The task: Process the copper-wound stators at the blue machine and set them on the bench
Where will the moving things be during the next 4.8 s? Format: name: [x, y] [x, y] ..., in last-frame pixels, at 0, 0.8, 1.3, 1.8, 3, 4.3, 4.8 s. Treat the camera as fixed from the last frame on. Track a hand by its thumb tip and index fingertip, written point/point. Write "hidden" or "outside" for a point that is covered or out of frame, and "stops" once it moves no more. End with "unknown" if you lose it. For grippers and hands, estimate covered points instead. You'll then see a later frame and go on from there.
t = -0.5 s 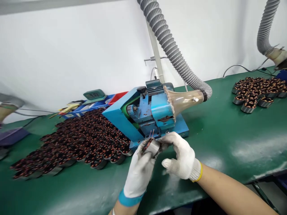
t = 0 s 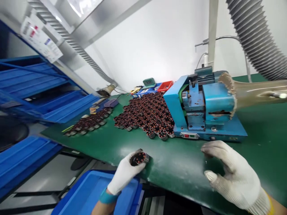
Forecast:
copper-wound stator: [151, 134] [151, 134] [153, 141] [212, 142] [224, 122] [214, 133] [218, 126]
left hand: [145, 160]/[142, 150] [154, 140]/[148, 136] [160, 142]/[155, 137] [215, 138]/[215, 133] [229, 131]/[220, 123] [225, 143]/[212, 125] [230, 134]/[215, 121]
right hand: [207, 169]/[204, 153] [201, 154]/[198, 146] [194, 162]/[192, 151] [205, 148]/[206, 129] [215, 123]/[219, 117] [220, 137]/[215, 127] [219, 130]/[218, 118]

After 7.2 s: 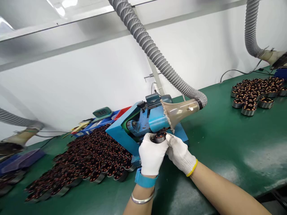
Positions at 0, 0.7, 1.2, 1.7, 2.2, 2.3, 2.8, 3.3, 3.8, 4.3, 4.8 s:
copper-wound stator: [159, 137] [153, 157] [151, 151] [158, 141] [160, 139] [161, 139] [150, 157] outside outside stops
copper-wound stator: [120, 175] [120, 175] [120, 175] [120, 175] [120, 175] [120, 175] [120, 175] [120, 175] [120, 175] [120, 175] [132, 187]
right hand: [167, 135]/[160, 133] [162, 149]/[161, 150] [156, 160]/[159, 143] [158, 146]/[161, 133] [161, 143]/[163, 132] [161, 143]/[163, 132] [155, 178]/[153, 151] [154, 181]/[152, 164] [158, 175]/[158, 161] [156, 172]/[157, 164] [155, 193]/[151, 178]

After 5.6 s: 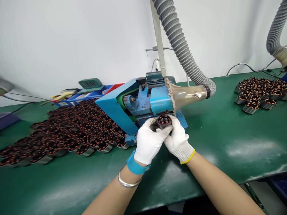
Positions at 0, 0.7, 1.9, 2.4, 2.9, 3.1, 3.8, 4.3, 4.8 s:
copper-wound stator: [164, 122] [166, 125] [160, 125] [163, 122] [165, 121] [164, 121] [163, 130] [164, 121] [166, 136]
left hand: [172, 126]/[163, 118] [173, 130]/[164, 122] [168, 130]/[158, 119] [172, 124]/[163, 117] [172, 125]/[163, 117] [172, 125]/[163, 116] [169, 133]/[159, 125] [170, 123]/[162, 116] unknown
right hand: [160, 129]/[165, 116] [161, 132]/[168, 118] [162, 128]/[160, 117] [166, 121]/[165, 115] [167, 121]/[161, 117] [167, 120]/[163, 115] [165, 131]/[163, 119] [168, 119]/[165, 114] [169, 129]/[166, 128]

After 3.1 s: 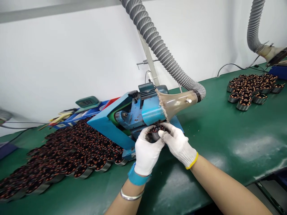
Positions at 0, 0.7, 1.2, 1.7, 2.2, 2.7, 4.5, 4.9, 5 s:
copper-wound stator: [156, 132] [154, 141] [155, 132] [155, 148] [152, 145] [152, 134] outside stops
left hand: [166, 134]/[157, 126] [164, 142]/[154, 135] [164, 132]/[156, 126] unknown
right hand: [159, 130]/[156, 125] [159, 141]/[156, 129] [161, 129]/[158, 124] [162, 138]/[160, 138] [159, 138]/[157, 134] [161, 128]/[156, 128] unknown

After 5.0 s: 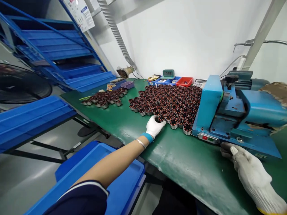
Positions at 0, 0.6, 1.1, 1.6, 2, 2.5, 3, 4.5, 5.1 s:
copper-wound stator: [160, 119] [203, 144] [241, 139] [250, 134] [249, 139] [245, 143] [237, 141] [242, 140] [249, 132]
left hand: [166, 122]/[159, 118] [218, 150]/[203, 138] [263, 150]/[242, 132] [273, 141]/[253, 129] [266, 147]/[249, 131] [259, 156]/[250, 132] [242, 148]/[247, 133] [258, 155]/[245, 134] [265, 142]/[249, 130]
right hand: [229, 147]/[224, 145] [211, 164]/[216, 143] [243, 148]/[249, 133] [252, 141]/[258, 129] [249, 145]/[259, 132] [251, 162]/[257, 133] outside/[278, 157] [255, 148]/[254, 137] [270, 142]/[263, 133]

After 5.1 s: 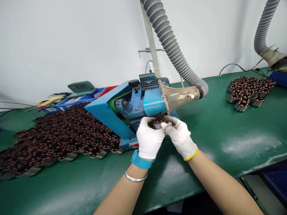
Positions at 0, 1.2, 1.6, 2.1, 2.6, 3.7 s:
copper-wound stator: [158, 122] [155, 139] [155, 139] [158, 142] [158, 131] [160, 124]
left hand: [166, 124]/[157, 120] [164, 137]/[151, 131] [165, 138]/[154, 131] [166, 143]/[158, 131] [166, 135]/[156, 124] [166, 129]/[158, 121]
right hand: [162, 125]/[161, 119] [163, 131]/[163, 135] [165, 127]/[172, 135] [171, 124]/[175, 132] [153, 142]/[157, 122] [156, 130]/[159, 119]

